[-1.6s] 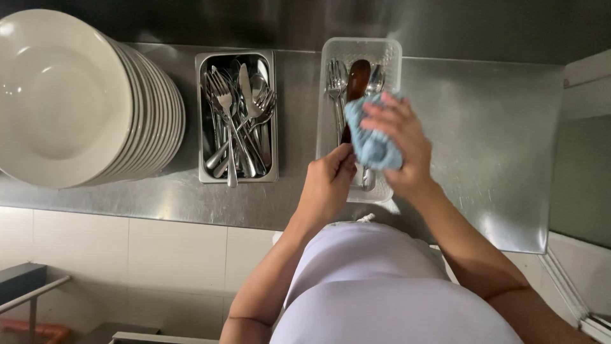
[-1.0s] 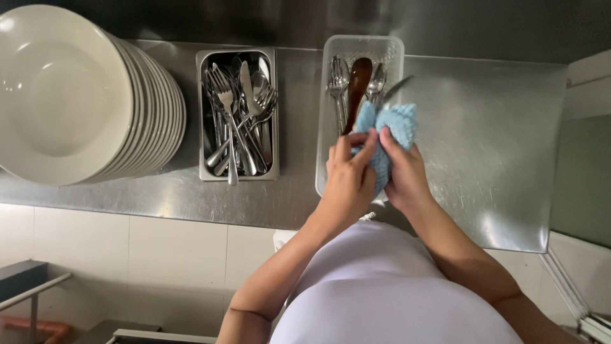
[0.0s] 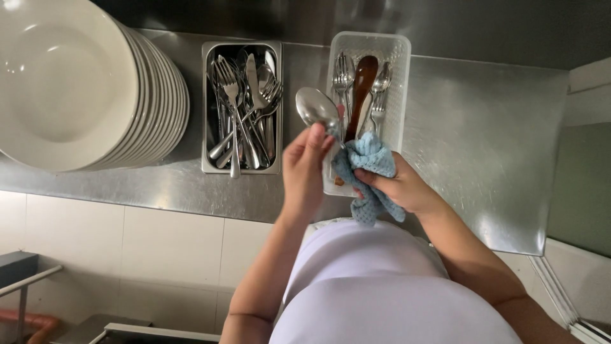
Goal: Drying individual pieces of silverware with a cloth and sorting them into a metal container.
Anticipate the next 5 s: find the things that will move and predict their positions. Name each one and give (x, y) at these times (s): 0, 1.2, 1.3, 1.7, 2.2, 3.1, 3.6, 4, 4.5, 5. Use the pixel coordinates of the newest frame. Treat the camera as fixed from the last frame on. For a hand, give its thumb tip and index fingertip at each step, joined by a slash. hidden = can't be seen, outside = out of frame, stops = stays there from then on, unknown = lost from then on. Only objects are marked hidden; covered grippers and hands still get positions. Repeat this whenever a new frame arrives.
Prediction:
light blue cloth: (368, 172) (334, 114) (327, 108) (316, 106) (315, 112) (368, 110) (393, 116) (392, 115) (411, 89) (397, 88)
steel spoon: (340, 140) (286, 107) (271, 102) (241, 81) (221, 86) (201, 99) stops
brown wooden spatula: (356, 115) (356, 115) (356, 115) (356, 115) (356, 115) (356, 115) (339, 80) (334, 83) (343, 108) (365, 132)
left hand: (316, 131)/(333, 125) (289, 131)/(295, 136) (275, 123)/(274, 123) (253, 101)/(245, 107) (232, 107)/(226, 105) (256, 89)/(241, 68) (335, 121)/(335, 115) (337, 115)/(322, 106) (337, 130)/(352, 132) (351, 150)/(370, 148)
right hand: (358, 174)/(350, 169) (339, 96)/(331, 92) (332, 91)/(327, 86) (322, 86)/(319, 83) (324, 94)/(319, 89) (383, 89)/(376, 87) (412, 96)/(402, 93) (406, 95)/(397, 92) (407, 100)/(428, 63) (419, 98)/(404, 77)

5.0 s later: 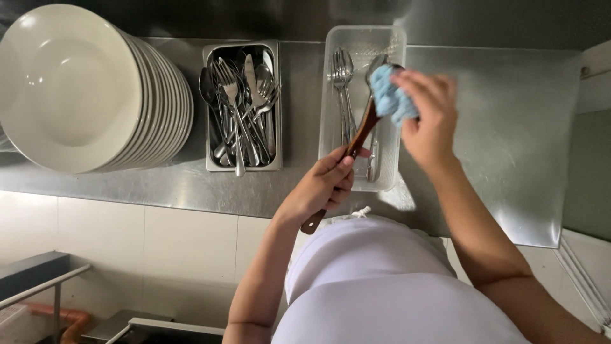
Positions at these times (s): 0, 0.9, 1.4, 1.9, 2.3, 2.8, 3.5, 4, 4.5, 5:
light blue cloth: (391, 94) (448, 94) (347, 148) (360, 128) (373, 137) (384, 133) (376, 138) (370, 145) (363, 182) (393, 139)
brown wooden spatula: (356, 145) (350, 153) (354, 145) (355, 120) (358, 114) (391, 109) (372, 131) (351, 120) (292, 135) (289, 114)
left hand: (349, 158)/(368, 154) (344, 171)/(348, 157) (338, 168)/(345, 168) (339, 151)/(343, 132) (345, 147)/(350, 111) (362, 155)/(350, 115) (334, 130)/(343, 142) (338, 133)/(341, 116) (267, 111)/(287, 92) (295, 124)/(313, 115)
right hand: (413, 101)/(397, 82) (436, 103)/(469, 75) (350, 163)/(337, 145) (361, 138)/(368, 121) (393, 131)/(381, 110) (393, 127)/(384, 118) (381, 133)/(367, 123) (369, 147)/(370, 113) (349, 201)/(343, 152) (375, 167)/(380, 130)

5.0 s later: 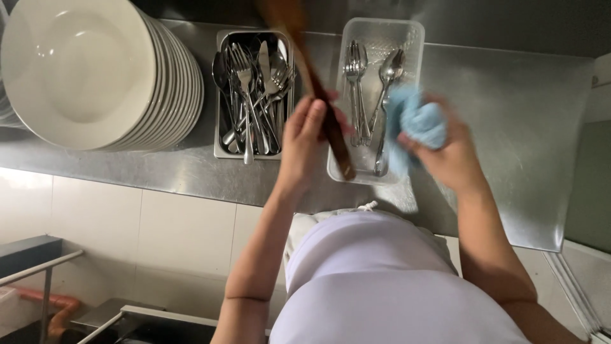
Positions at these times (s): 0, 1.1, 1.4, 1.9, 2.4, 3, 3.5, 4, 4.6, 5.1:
light blue cloth: (413, 124) (400, 123) (428, 121) (406, 92) (327, 89) (304, 68) (309, 76) (346, 80) (401, 89) (389, 94)
brown wooden spatula: (314, 86) (375, 134) (371, 152) (326, 128) (223, 80) (251, 66) (260, 69) (250, 56) (228, 71) (228, 71)
steel fork: (354, 94) (354, 94) (354, 94) (354, 94) (354, 94) (354, 94) (354, 94) (354, 94) (354, 94) (325, 56)
left hand: (315, 102)/(334, 95) (352, 162)/(355, 176) (350, 175)/(352, 187) (312, 160)/(319, 175) (234, 125)/(211, 88) (253, 123)/(236, 76) (275, 118)/(250, 84) (289, 115)/(259, 64) (342, 107)/(341, 102) (336, 102)/(331, 97)
right hand: (393, 152)/(400, 114) (380, 132)/(385, 119) (422, 114)/(428, 108) (413, 92)/(416, 74) (328, 87)/(329, 64) (305, 67)/(311, 47) (311, 75)/(318, 56) (345, 81)/(358, 62) (399, 91)/(417, 69) (387, 90)/(395, 72)

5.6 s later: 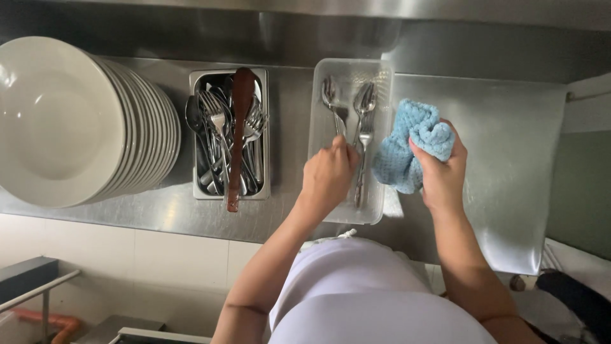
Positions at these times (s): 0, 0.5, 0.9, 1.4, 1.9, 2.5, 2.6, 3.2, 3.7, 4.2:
light blue cloth: (411, 143) (415, 121) (393, 117) (427, 118) (404, 127) (368, 142) (376, 142) (346, 196) (344, 208) (325, 232)
steel fork: (341, 132) (361, 142) (386, 142) (391, 131) (381, 147) (357, 147) (367, 138) (307, 165) (296, 185) (202, 168)
left hand: (349, 147)/(340, 156) (367, 154)/(366, 164) (379, 156)/(375, 167) (384, 149)/(384, 167) (377, 159)/(380, 175) (363, 170)/(357, 172) (361, 169)/(350, 182) (302, 147)/(319, 140) (311, 182)/(332, 183) (214, 169)/(224, 166)
right hand: (410, 139)/(421, 123) (403, 133)/(419, 102) (391, 122)/(388, 102) (453, 101)/(443, 87) (404, 106)/(403, 100) (363, 144)/(357, 136) (374, 143)/(369, 141) (336, 196)/(333, 191) (330, 203)/(328, 194) (309, 237)/(314, 231)

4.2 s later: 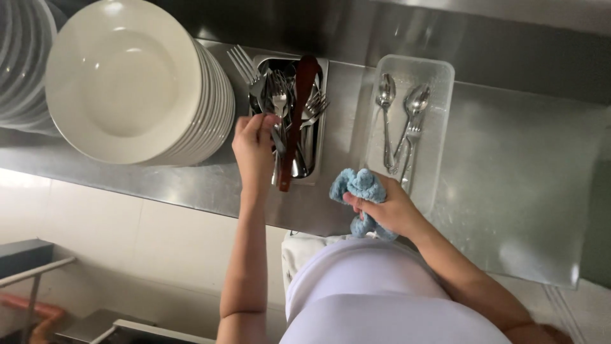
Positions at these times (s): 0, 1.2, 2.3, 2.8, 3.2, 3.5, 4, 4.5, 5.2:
light blue cloth: (362, 196) (347, 159) (435, 129) (439, 108) (408, 113) (430, 108) (446, 100) (385, 153) (418, 139)
steel fork: (264, 105) (261, 113) (242, 115) stops
steel spoon: (386, 122) (386, 122) (369, 121) (391, 132) (394, 138) (380, 147) (371, 153) (386, 149) (411, 136)
left hand: (266, 118)/(274, 118) (272, 114)/(260, 121) (368, 147)/(366, 142) (392, 139)/(386, 145) (392, 149)/(388, 162) (377, 158)/(376, 172) (368, 168)/(370, 183) (371, 168)/(373, 183) (398, 194)/(376, 136)
right hand: (346, 199)/(350, 195) (349, 147)/(347, 136) (445, 129)/(433, 106) (431, 113)/(443, 89) (401, 121)/(406, 99) (415, 114)/(428, 104) (440, 100)/(449, 96) (395, 133)/(375, 131) (431, 118)/(406, 124)

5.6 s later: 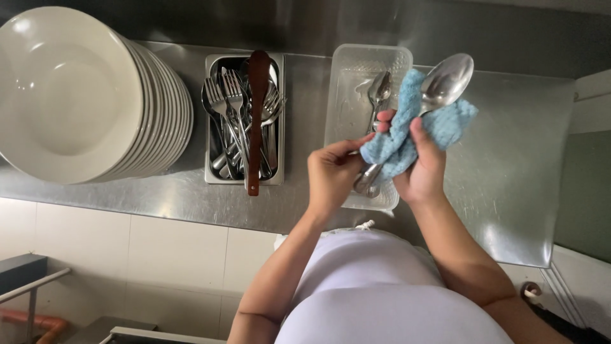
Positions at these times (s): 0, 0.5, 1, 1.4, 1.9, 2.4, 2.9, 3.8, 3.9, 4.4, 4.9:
light blue cloth: (416, 129) (404, 138) (382, 161) (376, 170) (350, 179) (316, 176) (323, 144) (310, 150) (317, 147) (394, 129) (388, 129)
steel spoon: (409, 129) (397, 133) (370, 155) (362, 142) (304, 142) (218, 114) (212, 110) (224, 94) (225, 87) stops
left hand: (365, 158)/(371, 139) (364, 142)/(355, 122) (345, 128)/(339, 128) (348, 139)/(359, 133) (298, 137)/(313, 138) (234, 120)/(250, 123) (240, 123)/(238, 124) (259, 116)/(249, 121) (281, 124)/(278, 122) (359, 143)/(357, 129) (351, 122)/(353, 124)
right hand: (424, 117)/(394, 110) (406, 128)/(384, 135) (368, 162)/(357, 147) (365, 164)/(357, 161) (339, 178)/(334, 176) (302, 176)/(305, 174) (313, 134)/(314, 139) (302, 138)/(302, 138) (309, 137)/(309, 133) (394, 120)/(395, 109) (387, 122)/(385, 110)

